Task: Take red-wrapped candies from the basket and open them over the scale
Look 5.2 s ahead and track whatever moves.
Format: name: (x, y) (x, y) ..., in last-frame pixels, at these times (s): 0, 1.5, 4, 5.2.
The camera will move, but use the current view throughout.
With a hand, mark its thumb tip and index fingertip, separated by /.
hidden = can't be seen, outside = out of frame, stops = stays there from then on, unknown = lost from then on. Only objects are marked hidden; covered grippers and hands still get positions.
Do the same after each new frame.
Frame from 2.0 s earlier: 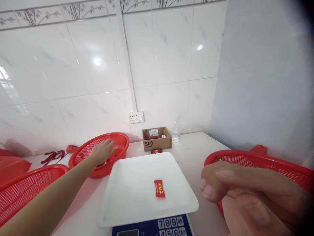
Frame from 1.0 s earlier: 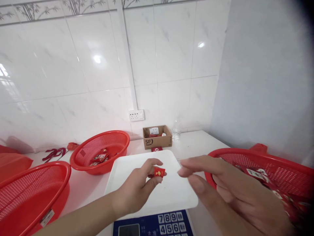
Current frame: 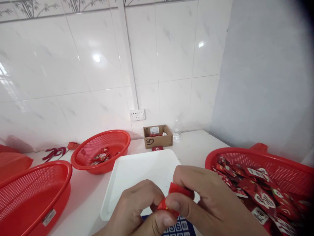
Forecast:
small red candy with yellow lettering: (172, 199) (161, 197) hidden hidden
bunch of red-wrapped candies: hidden hidden (249, 176) (145, 178)
right hand: (161, 189)/(187, 209) (168, 184)/(191, 208) (221, 169)/(218, 168) (144, 172)/(143, 161)

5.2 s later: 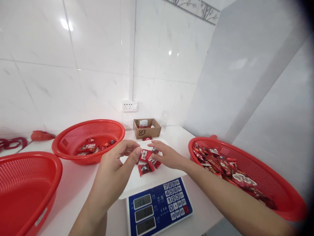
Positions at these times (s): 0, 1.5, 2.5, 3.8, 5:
bunch of red-wrapped candies: (148, 161) (155, 164) (151, 162) (155, 161) (155, 161)
right hand: (150, 155)/(147, 146) (151, 182)/(150, 168) (155, 160)/(153, 154) (202, 146)/(202, 143) (213, 149)/(211, 148)

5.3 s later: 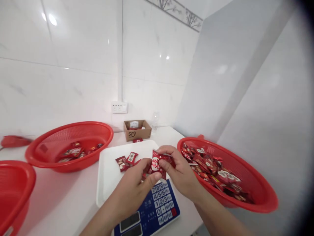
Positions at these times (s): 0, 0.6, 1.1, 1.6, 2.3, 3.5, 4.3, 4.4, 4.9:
red candy packet with white print: (158, 163) (144, 155) (146, 160) (148, 152) (141, 157) (142, 153) stops
left hand: (160, 169)/(159, 170) (143, 155)/(143, 157) (145, 162)/(147, 160) (130, 149)/(129, 143) (127, 147)/(126, 143) (128, 148)/(127, 144) (128, 148)/(127, 144) (127, 148)/(126, 144) (121, 162)/(133, 159)
right hand: (160, 159)/(157, 153) (158, 158)/(154, 156) (172, 161)/(168, 158) (148, 151)/(150, 153) (144, 162)/(145, 159) (157, 166)/(151, 159) (122, 176)/(121, 160) (123, 177)/(122, 163) (152, 139)/(146, 132)

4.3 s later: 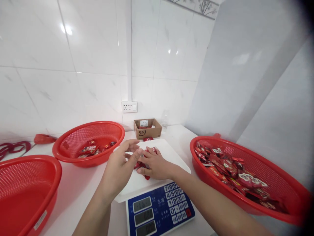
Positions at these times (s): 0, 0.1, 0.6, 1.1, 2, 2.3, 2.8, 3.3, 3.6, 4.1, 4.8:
dark red Sweet Sugar packet: hidden hidden hidden hidden (146, 149) (150, 151) (155, 157) (153, 155) (150, 154) (154, 160) (160, 155)
left hand: (141, 146)/(139, 142) (141, 146)/(139, 142) (134, 159)/(146, 157) (139, 166)/(147, 164) (143, 146)/(149, 146) (151, 150)/(154, 149) (156, 153)/(154, 165) (151, 148)/(155, 157) (146, 147)/(147, 155) (147, 149)/(143, 167) (151, 153)/(150, 171)
right hand: (135, 174)/(133, 158) (137, 174)/(134, 161) (166, 137)/(159, 131) (167, 145)/(163, 138) (152, 151)/(150, 150) (151, 155)/(154, 162) (152, 160)/(155, 169) (148, 158)/(156, 166) (148, 159)/(155, 168) (147, 165)/(155, 175) (159, 153)/(156, 162)

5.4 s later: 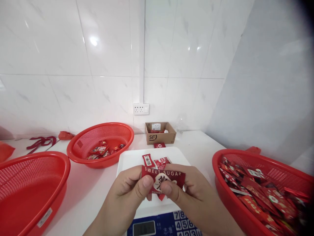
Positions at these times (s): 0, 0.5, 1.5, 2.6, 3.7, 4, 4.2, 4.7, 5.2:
dark red Sweet Sugar packet: (163, 180) (161, 177) (163, 175) (163, 181) (160, 184) (161, 180) (163, 177) (150, 169) (160, 175)
left hand: (152, 173)/(156, 198) (152, 171)/(159, 192) (156, 175)/(153, 167) (159, 186)/(163, 180) (148, 189)/(148, 184) (149, 178)/(147, 164) (149, 174)/(148, 157) (140, 168)/(140, 154) (154, 176)/(144, 155)
right hand: (157, 185)/(150, 202) (157, 173)/(151, 186) (163, 168)/(162, 182) (164, 188)/(164, 179) (168, 189)/(167, 187) (172, 183)/(169, 183) (174, 179)/(169, 176) (156, 207)/(153, 182) (165, 176)/(159, 180)

